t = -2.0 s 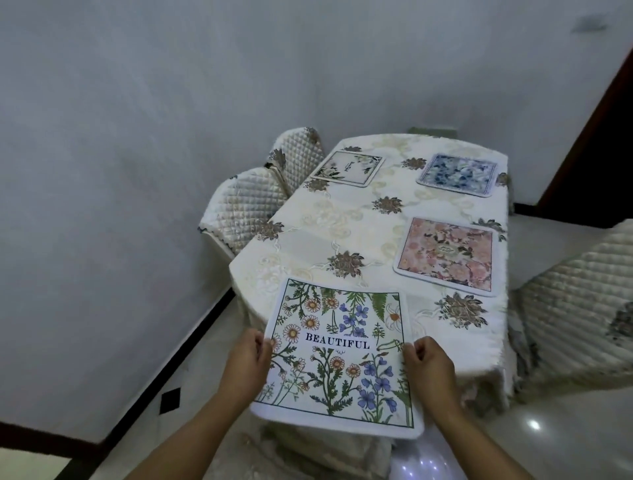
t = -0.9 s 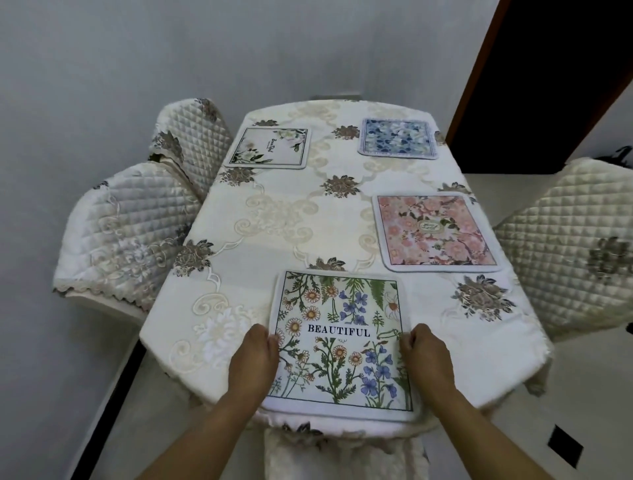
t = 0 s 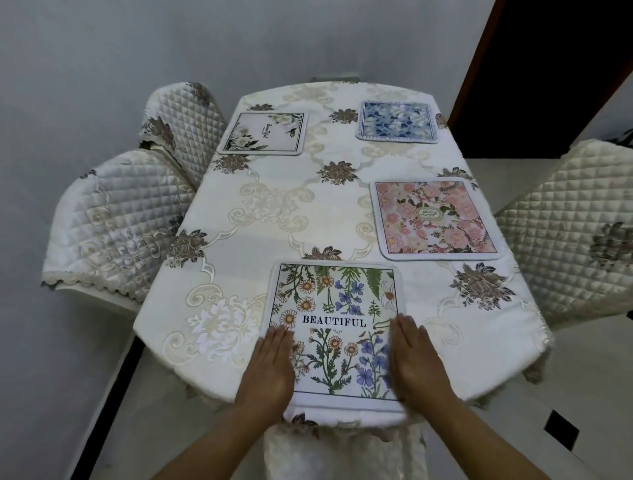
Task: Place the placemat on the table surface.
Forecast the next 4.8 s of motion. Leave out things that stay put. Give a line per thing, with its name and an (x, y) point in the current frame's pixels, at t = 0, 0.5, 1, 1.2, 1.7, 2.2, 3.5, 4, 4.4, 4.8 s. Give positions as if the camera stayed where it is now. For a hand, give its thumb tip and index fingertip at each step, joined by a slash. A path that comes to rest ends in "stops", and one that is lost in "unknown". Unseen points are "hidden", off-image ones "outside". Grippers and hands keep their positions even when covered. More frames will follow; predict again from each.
left hand: (285, 360)/(286, 333) (321, 276)/(323, 256) (281, 297)/(273, 274) (298, 361)/(275, 329) (336, 418)/(321, 361) outside outside outside outside/(622, 93) (589, 61)/(568, 67)
right hand: (390, 376)/(399, 330) (334, 280)/(333, 254) (372, 288)/(379, 265) (371, 359)/(380, 332) (426, 433)/(435, 417) outside outside outside outside (609, 33)/(621, 29)

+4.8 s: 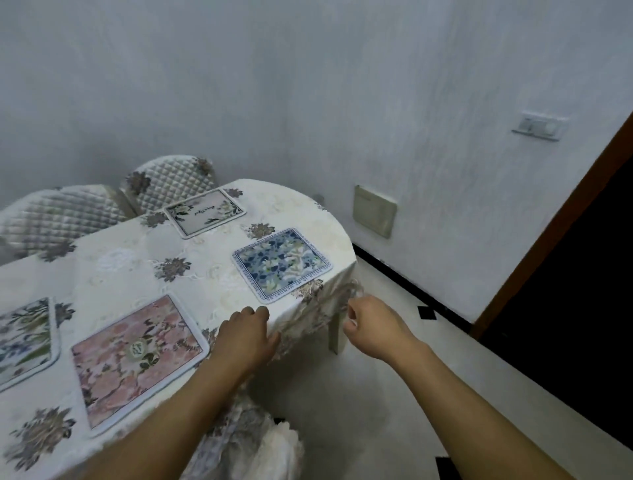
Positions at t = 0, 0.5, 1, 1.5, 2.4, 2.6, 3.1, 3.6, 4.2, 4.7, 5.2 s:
blue floral placemat: (281, 263) (281, 263) (283, 262) (285, 267) (316, 213) (320, 199) (315, 170) (270, 154) (221, 140) (188, 153) (156, 167)
left hand: (279, 328)/(265, 317) (290, 289)/(272, 288) (266, 266)/(252, 267) (250, 269)/(254, 268) (293, 201)/(297, 205) (301, 188)/(307, 191) (300, 162)/(307, 165) (254, 147)/(260, 148) (217, 133)/(223, 134) (200, 150)/(206, 150) (178, 158)/(183, 158)
right hand: (351, 319)/(357, 323) (347, 251)/(352, 250) (316, 240)/(320, 238) (310, 235)/(313, 236) (333, 179)/(337, 182) (338, 167)/(342, 169) (324, 140)/(328, 142) (277, 126)/(281, 128) (212, 117)/(217, 118) (162, 130)/(167, 131) (116, 153)/(121, 154)

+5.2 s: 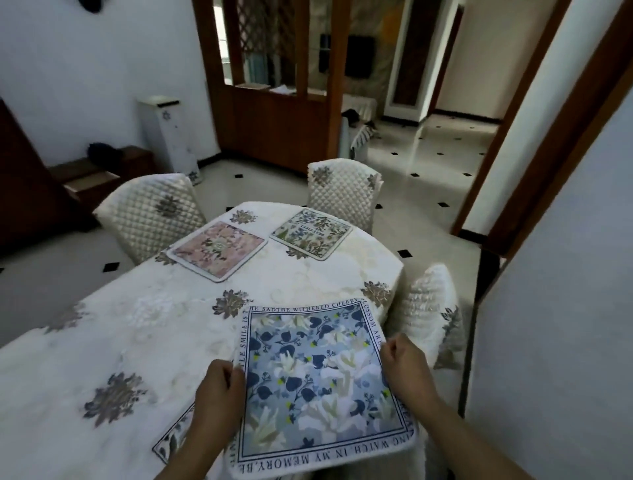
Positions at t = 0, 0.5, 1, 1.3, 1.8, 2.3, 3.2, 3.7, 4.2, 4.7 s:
blue floral placemat: (315, 381) (326, 348) (346, 301) (351, 296) (341, 303) (332, 307) stops
left hand: (238, 365)/(234, 383) (259, 364)/(263, 377) (307, 320)/(311, 331) (323, 318)/(329, 323) (316, 328)/(320, 333) (310, 342)/(313, 342) (336, 343)/(320, 337) (295, 299)/(279, 295) (293, 320)/(274, 325) (338, 337)/(324, 344)
right hand: (388, 344)/(391, 359) (361, 301)/(369, 310) (361, 265)/(369, 268) (357, 265)/(365, 266) (351, 271)/(357, 274) (345, 277)/(351, 280) (357, 300)/(344, 296) (296, 293)/(282, 288) (328, 281)/(318, 272) (373, 294)/(363, 294)

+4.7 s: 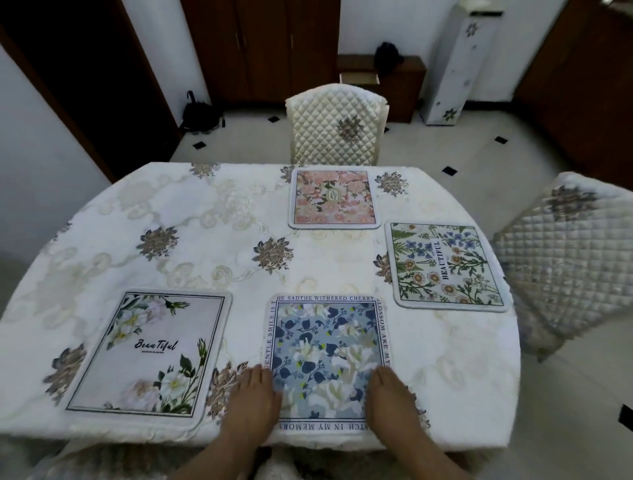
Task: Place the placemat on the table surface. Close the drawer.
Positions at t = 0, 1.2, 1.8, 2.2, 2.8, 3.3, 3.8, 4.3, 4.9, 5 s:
left hand: (278, 393)/(267, 379) (417, 359)/(402, 336) (542, 358)/(521, 345) outside outside outside outside (591, 86)/(581, 88) (491, 50)/(483, 52) (476, 45)/(468, 47)
right hand: (377, 412)/(374, 395) (510, 374)/(525, 379) (628, 374)/(613, 357) outside outside outside outside (624, 77)/(629, 75) (519, 44)/(523, 43) (501, 38)/(506, 35)

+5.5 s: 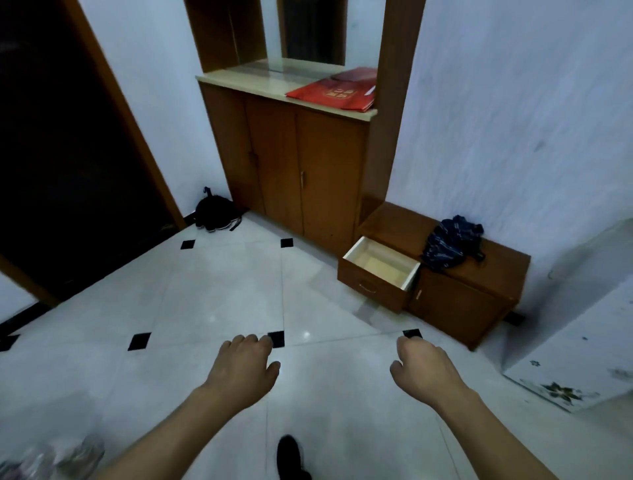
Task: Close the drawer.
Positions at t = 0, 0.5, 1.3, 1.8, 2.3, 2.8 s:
wooden drawer with cream interior: (379, 271) (379, 271) (379, 271) (379, 270) (384, 265) (387, 260)
left hand: (278, 357)/(267, 348) (332, 227)/(325, 226) (360, 234)/(358, 234) (353, 261)/(352, 262) (364, 254)/(362, 256) (375, 238)/(372, 243)
right hand: (399, 359)/(404, 361) (397, 249)/(401, 251) (388, 245)/(384, 248) (381, 277)/(377, 278) (389, 268)/(388, 271) (400, 251)/(399, 259)

